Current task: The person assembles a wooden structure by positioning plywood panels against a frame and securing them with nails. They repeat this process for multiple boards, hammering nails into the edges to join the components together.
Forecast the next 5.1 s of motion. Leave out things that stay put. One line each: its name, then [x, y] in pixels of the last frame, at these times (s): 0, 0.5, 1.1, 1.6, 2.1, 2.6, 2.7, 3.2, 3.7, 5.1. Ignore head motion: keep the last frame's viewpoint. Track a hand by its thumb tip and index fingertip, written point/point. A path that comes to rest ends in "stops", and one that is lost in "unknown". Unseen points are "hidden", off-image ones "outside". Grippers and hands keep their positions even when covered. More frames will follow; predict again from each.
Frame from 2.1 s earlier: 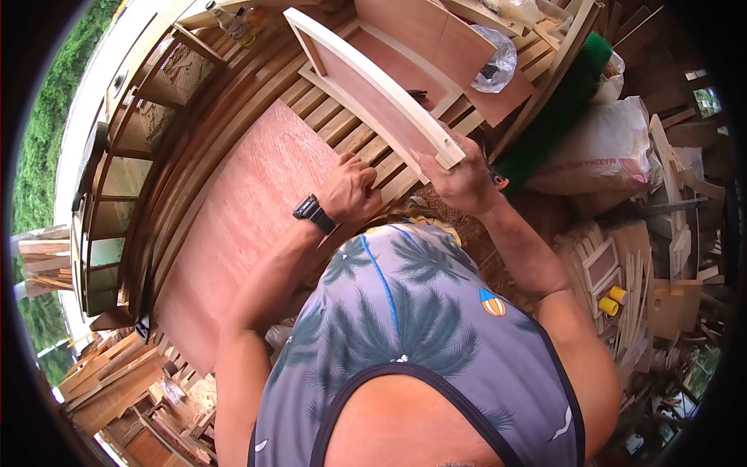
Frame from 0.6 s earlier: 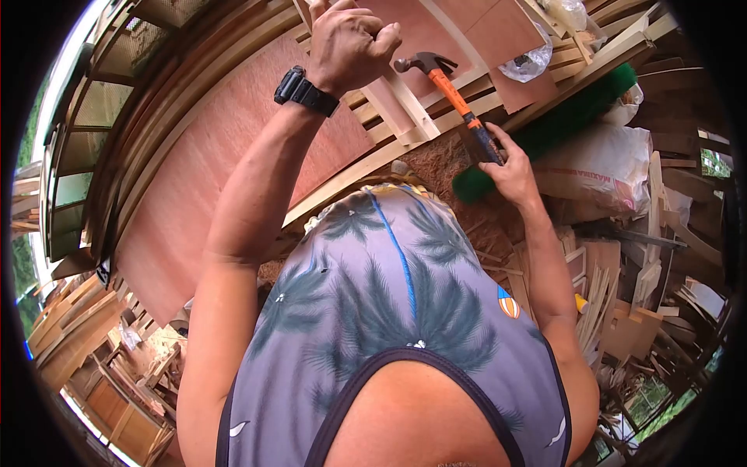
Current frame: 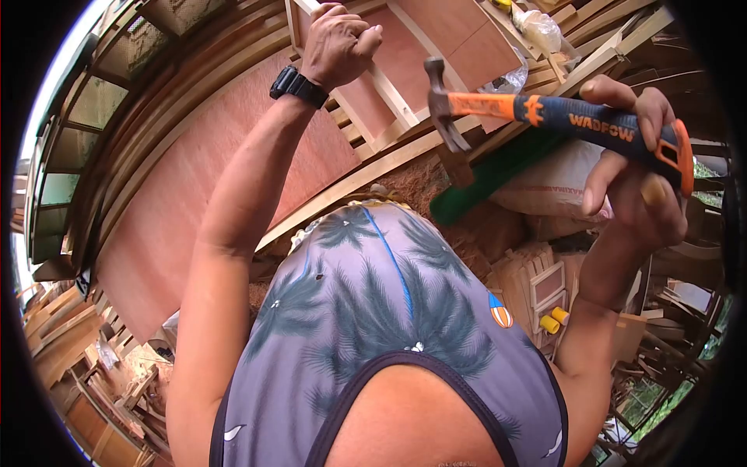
claw hammer with orange and black handle: [531, 110] [522, 48] [490, 124] [497, 125] [470, 140] outside [496, 7] [427, 73] [285, 100] [370, 82]
small wood-framed plywood panel: [368, 88] [360, 91] [362, 98] [340, 72] [324, 56] [327, 58] [283, 97] [131, 296] [129, 305] [124, 304]
left hand: [376, 29]/[364, 41] [348, 30]/[305, 7] [342, 26]/[316, 6] [385, 130]/[347, 65] [393, 115]/[343, 80] [383, 115]/[352, 96] [291, 165]/[288, 139] [147, 325]/[146, 310] [112, 283]/[117, 266] [357, 144]/[356, 140]
right hand: [663, 168]/[632, 120] [700, 171]/[662, 104] [638, 312]/[598, 248] [666, 315]/[629, 241] [681, 254]/[628, 240] unknown

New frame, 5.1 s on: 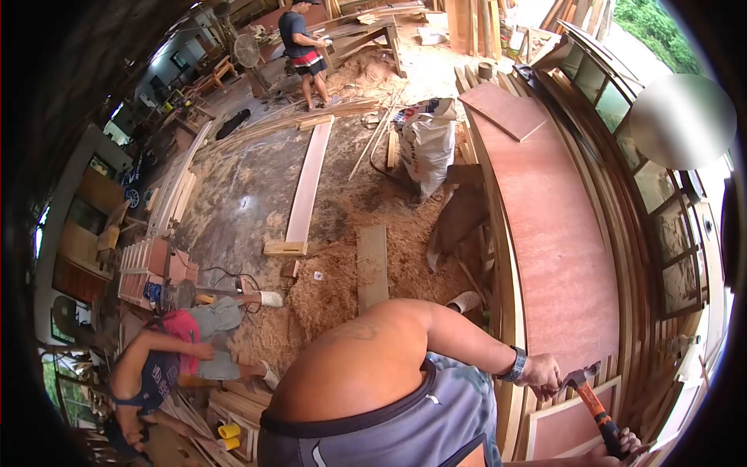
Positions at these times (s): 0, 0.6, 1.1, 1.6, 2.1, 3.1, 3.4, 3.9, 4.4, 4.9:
claw hammer with orange and black handle: [596, 409] outside [561, 455] [557, 441] [604, 414] [590, 412] stops
left hand: [557, 389]/[558, 389] [540, 342]/[539, 347] [562, 343]/[556, 346] [560, 324]/[557, 329] [553, 322]/[551, 328] [536, 239]/[537, 244] [503, 255]/[506, 260] [468, 246]/[465, 253] [444, 133]/[447, 137] [459, 111]/[462, 114]
right hand: [650, 442]/[633, 443] outside outside outside outside [589, 355]/[586, 359] [556, 297]/[558, 296] [511, 269]/[513, 268] [499, 192]/[504, 197] [496, 166]/[495, 165]

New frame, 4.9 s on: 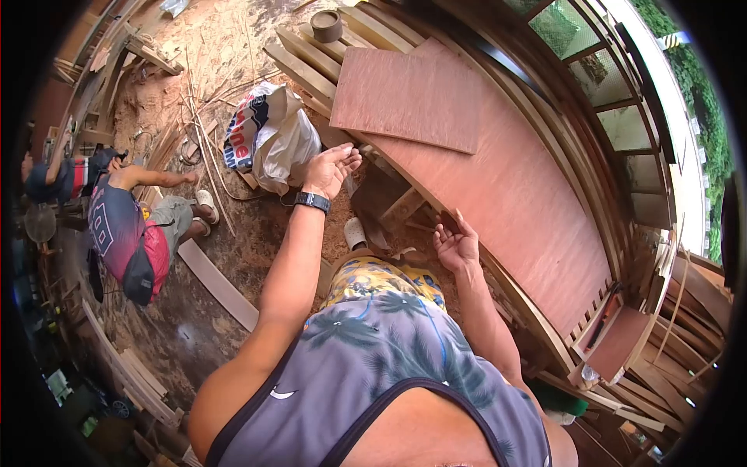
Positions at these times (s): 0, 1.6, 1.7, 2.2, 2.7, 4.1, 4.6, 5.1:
small wood-framed plywood panel: [406, 99] [421, 68] [422, 66] [393, 49] [386, 27] [404, 41] [403, 39] [394, 47]
long reddish plywood sheet: [525, 193] [525, 193] [525, 193] [498, 185] [494, 191] [510, 163] stops
left hand: [347, 148]/[352, 145] [361, 82]/[384, 73] [371, 82]/[382, 67] [345, 69]/[355, 58] [330, 52]/[343, 35] [367, 75]/[369, 55] [372, 81]/[371, 55] [369, 82]/[371, 56]
right hand: [462, 214]/[455, 207] [426, 145]/[425, 149] [438, 169]/[432, 173] [461, 196]/[442, 200] [464, 202]/[447, 201] [500, 224]/[501, 208] [497, 222]/[496, 207] [499, 219]/[498, 201]

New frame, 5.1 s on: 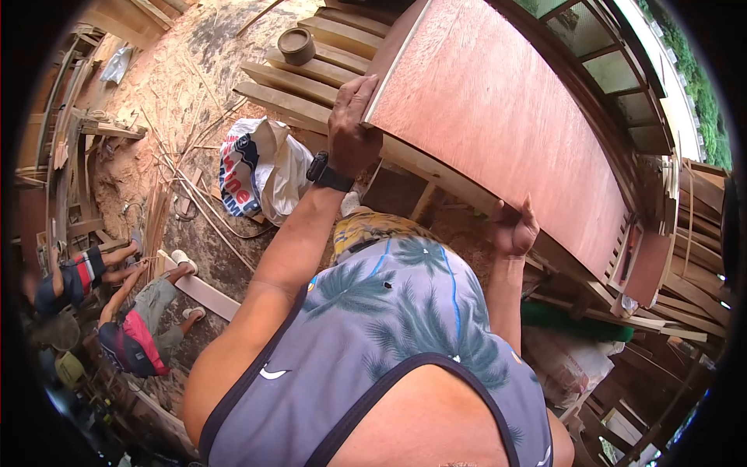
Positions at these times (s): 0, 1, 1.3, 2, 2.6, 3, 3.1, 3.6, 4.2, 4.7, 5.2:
claw hammer with orange and black handle: [629, 253] [629, 253] [629, 253] [634, 243] [635, 238] [640, 248] [634, 252] [498, 249] [463, 238] [429, 207] [429, 207]
small wood-framed plywood panel: [389, 56] [395, 52] hidden hidden hidden hidden hidden [395, 47] [403, 45] [405, 39] [405, 38]
long reddish plywood sheet: [508, 128] [510, 125] [536, 154] stops
left hand: [382, 107]/[376, 78] [394, 110]/[374, 75] [369, 133]/[351, 86] [335, 93]/[318, 70] [378, 118]/[368, 108] [397, 81]/[398, 78] [396, 89]/[401, 85] [383, 106]/[385, 109] [384, 110]/[387, 109] [377, 111]/[387, 108] [378, 112]/[387, 109]
right hand: [531, 203]/[526, 186] [534, 207]/[522, 180] [517, 237]/[504, 216] [623, 261]/[629, 257] [624, 230]/[625, 229] [637, 240]/[633, 237] [629, 246]/[624, 240] [459, 271]/[456, 276] [419, 274]/[430, 272] [408, 255]/[439, 218] [407, 256]/[441, 218]

